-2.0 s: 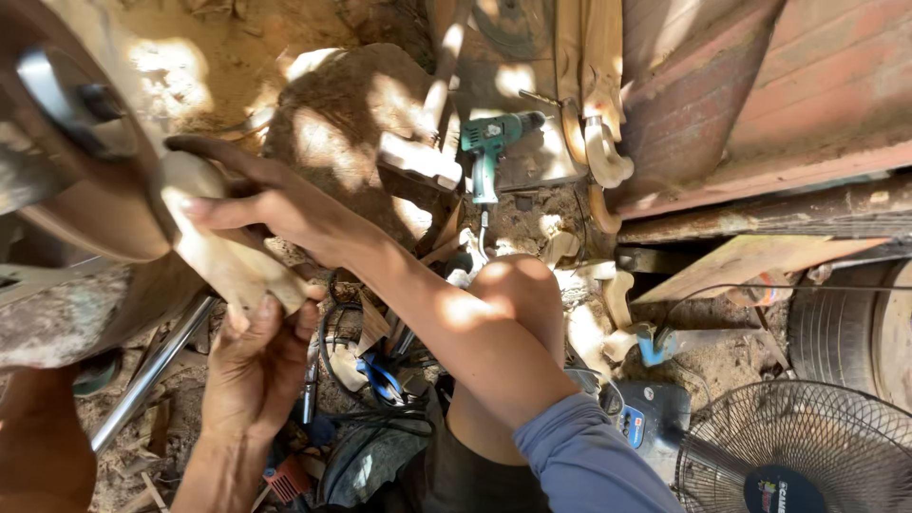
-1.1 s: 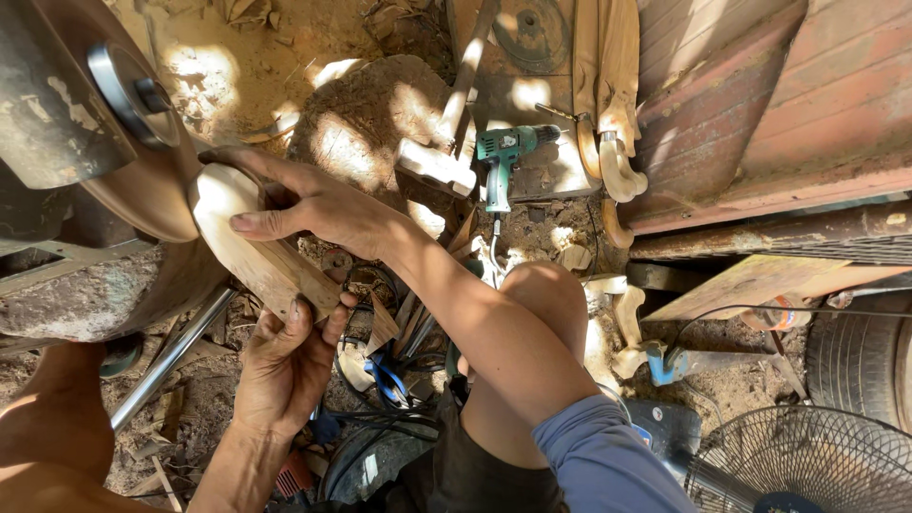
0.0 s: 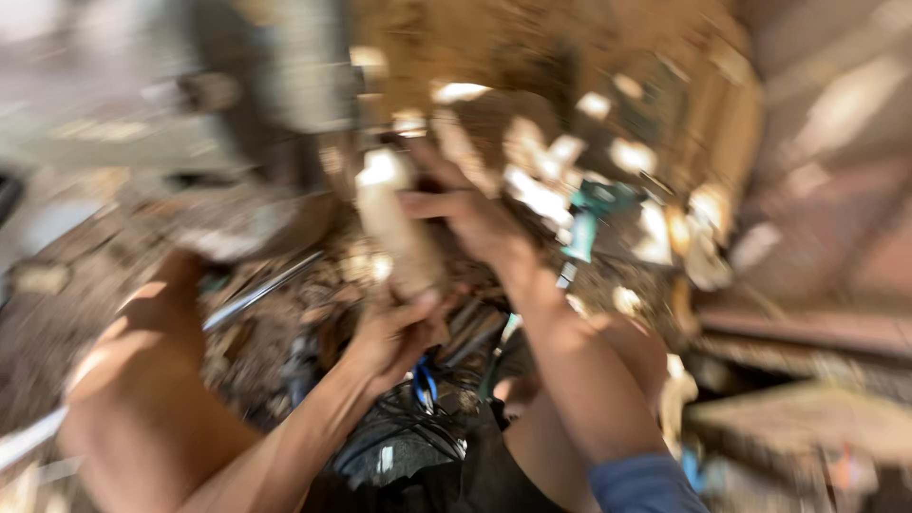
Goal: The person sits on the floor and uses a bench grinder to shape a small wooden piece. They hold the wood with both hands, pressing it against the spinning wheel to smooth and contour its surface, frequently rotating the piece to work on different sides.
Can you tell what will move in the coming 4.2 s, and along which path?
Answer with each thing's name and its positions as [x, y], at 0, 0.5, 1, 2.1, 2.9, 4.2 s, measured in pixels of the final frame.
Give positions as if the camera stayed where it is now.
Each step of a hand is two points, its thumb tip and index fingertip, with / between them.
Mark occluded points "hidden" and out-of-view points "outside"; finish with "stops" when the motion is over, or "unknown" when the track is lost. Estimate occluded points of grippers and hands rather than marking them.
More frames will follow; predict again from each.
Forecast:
curved pale wooden handle: [399, 228] [413, 217] [418, 214] [415, 195] [404, 220] [425, 184]
left hand: [433, 292]/[425, 259] [437, 274]/[440, 240] [431, 255]/[434, 228] [428, 248]/[432, 216] [419, 284]/[427, 249] [419, 234]/[428, 205]
right hand: [402, 205]/[402, 140] [417, 180]/[416, 125] [423, 164]/[425, 118] [430, 148]/[430, 114] [413, 183]/[416, 137] [448, 119]/[431, 144]

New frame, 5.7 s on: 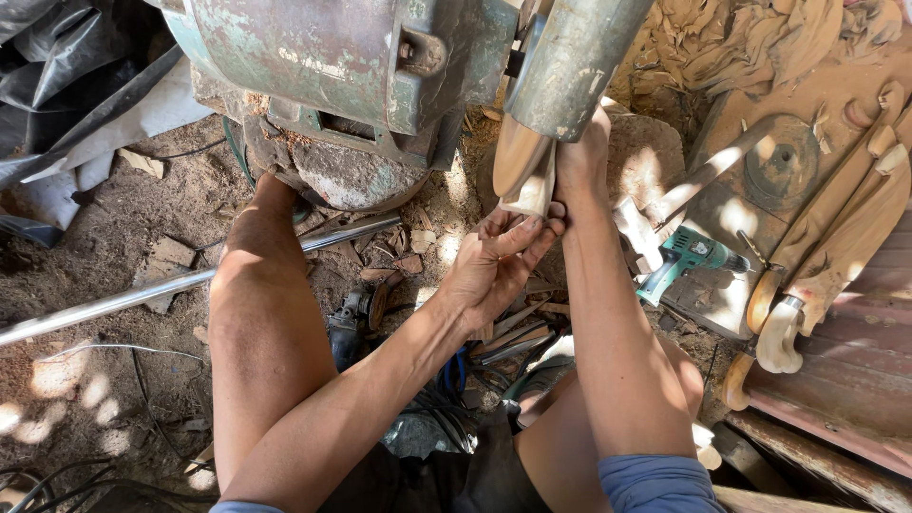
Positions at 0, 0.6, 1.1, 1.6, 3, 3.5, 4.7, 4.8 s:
curved pale wooden handle: [537, 178] [512, 217] [523, 199] [535, 191] [552, 173] [536, 185] [516, 214] [521, 209]
left hand: [536, 219]/[546, 200] [514, 277]/[529, 268] [529, 266]/[534, 244] [541, 241]/[538, 218] [547, 202]/[559, 193] [539, 222]/[548, 202] [525, 278]/[534, 262] [531, 277]/[536, 254]
right hand: [563, 104]/[549, 112] [554, 143]/[535, 129] [557, 121]/[526, 137] [557, 108]/[540, 113] [589, 82]/[567, 84] [566, 108]/[550, 117] [555, 140]/[549, 115] [564, 127]/[564, 104]

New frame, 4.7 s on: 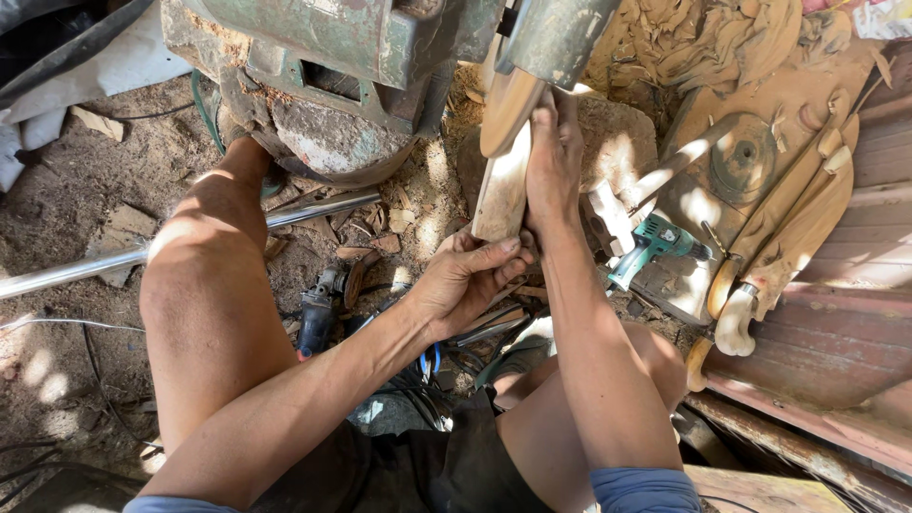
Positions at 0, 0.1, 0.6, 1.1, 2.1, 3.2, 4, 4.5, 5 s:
curved pale wooden handle: [503, 178] [508, 174] [518, 164] [533, 146] [523, 152] [551, 229] [480, 272] [547, 197] [540, 137]
left hand: [511, 240]/[520, 227] [517, 239]/[523, 218] [521, 216]/[523, 185] [531, 186]/[533, 161] [523, 199]/[526, 172] [506, 294]/[502, 239] [441, 234]/[491, 234] [525, 254]/[502, 199] [524, 203]/[514, 161]
right hand: [544, 103]/[537, 81] [552, 92]/[552, 71] [551, 81]/[521, 88] [566, 57]/[545, 57] [554, 71]/[532, 73] [639, 181]/[584, 154] [589, 251]/[555, 257] [568, 193]/[581, 153] [550, 144]/[577, 104]

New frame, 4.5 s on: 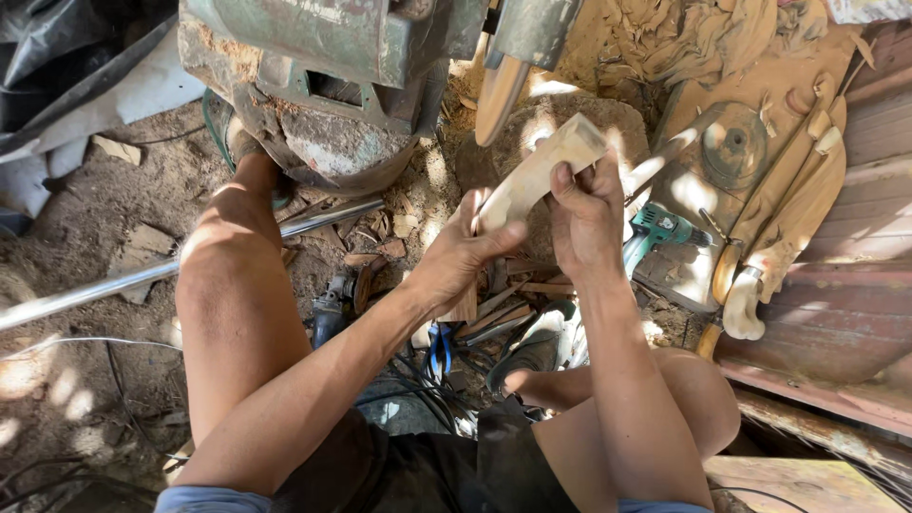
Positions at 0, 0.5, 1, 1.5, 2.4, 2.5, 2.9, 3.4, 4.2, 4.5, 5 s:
curved pale wooden handle: [539, 174] [530, 119] [534, 114] [526, 121] [506, 137] [505, 138] [496, 149] [486, 168] [510, 172] [532, 132] [530, 116]
left hand: [520, 228]/[497, 180] [517, 180]/[507, 147] [514, 165]/[507, 151] [509, 164]/[505, 160] [496, 178]/[483, 174] [497, 177]/[491, 173] [489, 193]/[448, 186] [483, 215]/[471, 217] [515, 243]/[453, 185] [531, 197]/[511, 166] [525, 175]/[517, 150]
right hand: [558, 168]/[569, 133] [539, 122]/[562, 85] [537, 112]/[559, 97] [529, 116]/[546, 91] [515, 127]/[530, 97] [512, 130]/[526, 102] [504, 143]/[517, 115] [496, 161]/[511, 129] [540, 178]/[545, 133] [542, 142]/[557, 93] [534, 118]/[557, 77]

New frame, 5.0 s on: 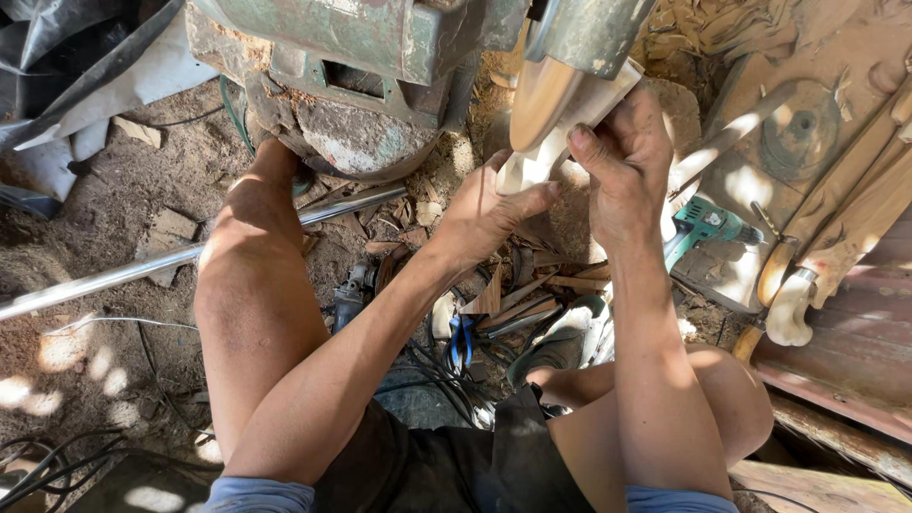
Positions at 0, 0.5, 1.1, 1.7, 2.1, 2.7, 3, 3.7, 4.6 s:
curved pale wooden handle: [566, 125] [563, 130] [548, 141] [527, 165] [524, 178] [527, 165] [532, 156] [539, 147] [520, 169]
left hand: [558, 195]/[548, 158] [547, 189]/[537, 166] [536, 204]/[512, 173] [526, 224]/[515, 202] [532, 251]/[522, 249] [534, 235]/[528, 226] [541, 220]/[536, 211] [542, 206]/[544, 207] [527, 239]/[524, 228]
right hand: [571, 130]/[600, 79] [563, 132]/[592, 81] [549, 147]/[575, 99] [529, 170]/[551, 118] [527, 184]/[544, 122] [530, 167]/[545, 106] [542, 151]/[548, 97] [553, 132]/[560, 94] [530, 170]/[540, 122]

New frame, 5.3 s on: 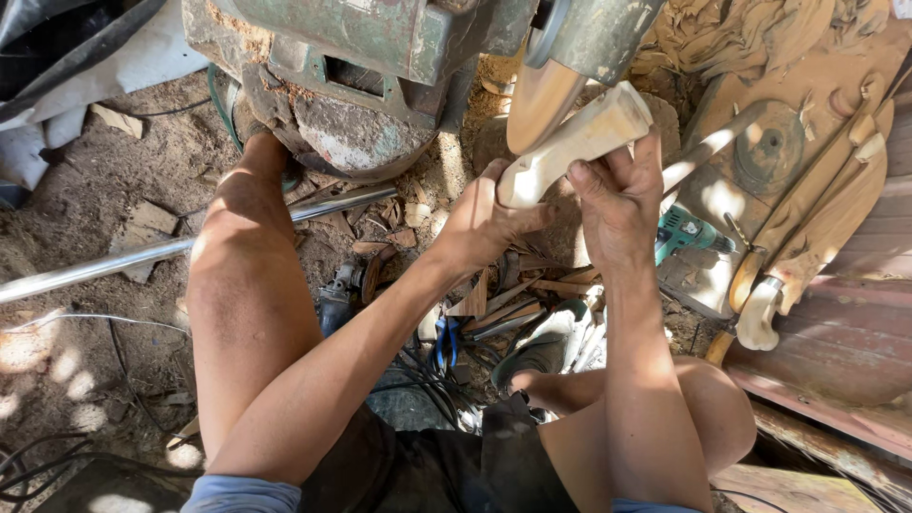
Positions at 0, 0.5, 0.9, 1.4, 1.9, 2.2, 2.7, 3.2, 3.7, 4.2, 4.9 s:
curved pale wooden handle: [573, 143] [573, 122] [567, 125] [555, 133] [546, 136] [535, 147] [537, 143] [534, 153] [523, 166] [524, 160] [535, 146]
left hand: [558, 213]/[519, 157] [535, 164]/[528, 147] [536, 186]/[531, 153] [531, 187]/[524, 154] [525, 196]/[515, 163] [518, 208]/[510, 176] [540, 207]/[527, 173] [530, 214]/[509, 174] [528, 239]/[514, 194] [528, 235]/[514, 195] [540, 203]/[524, 166]
right hand: [571, 168]/[612, 110] [557, 145]/[609, 84] [551, 138]/[600, 79] [539, 143]/[588, 84] [534, 148]/[580, 92] [526, 160]/[569, 109] [555, 130]/[556, 84] [551, 138]/[553, 101] [536, 164]/[540, 120] [540, 155]/[539, 115] [555, 125]/[557, 87]

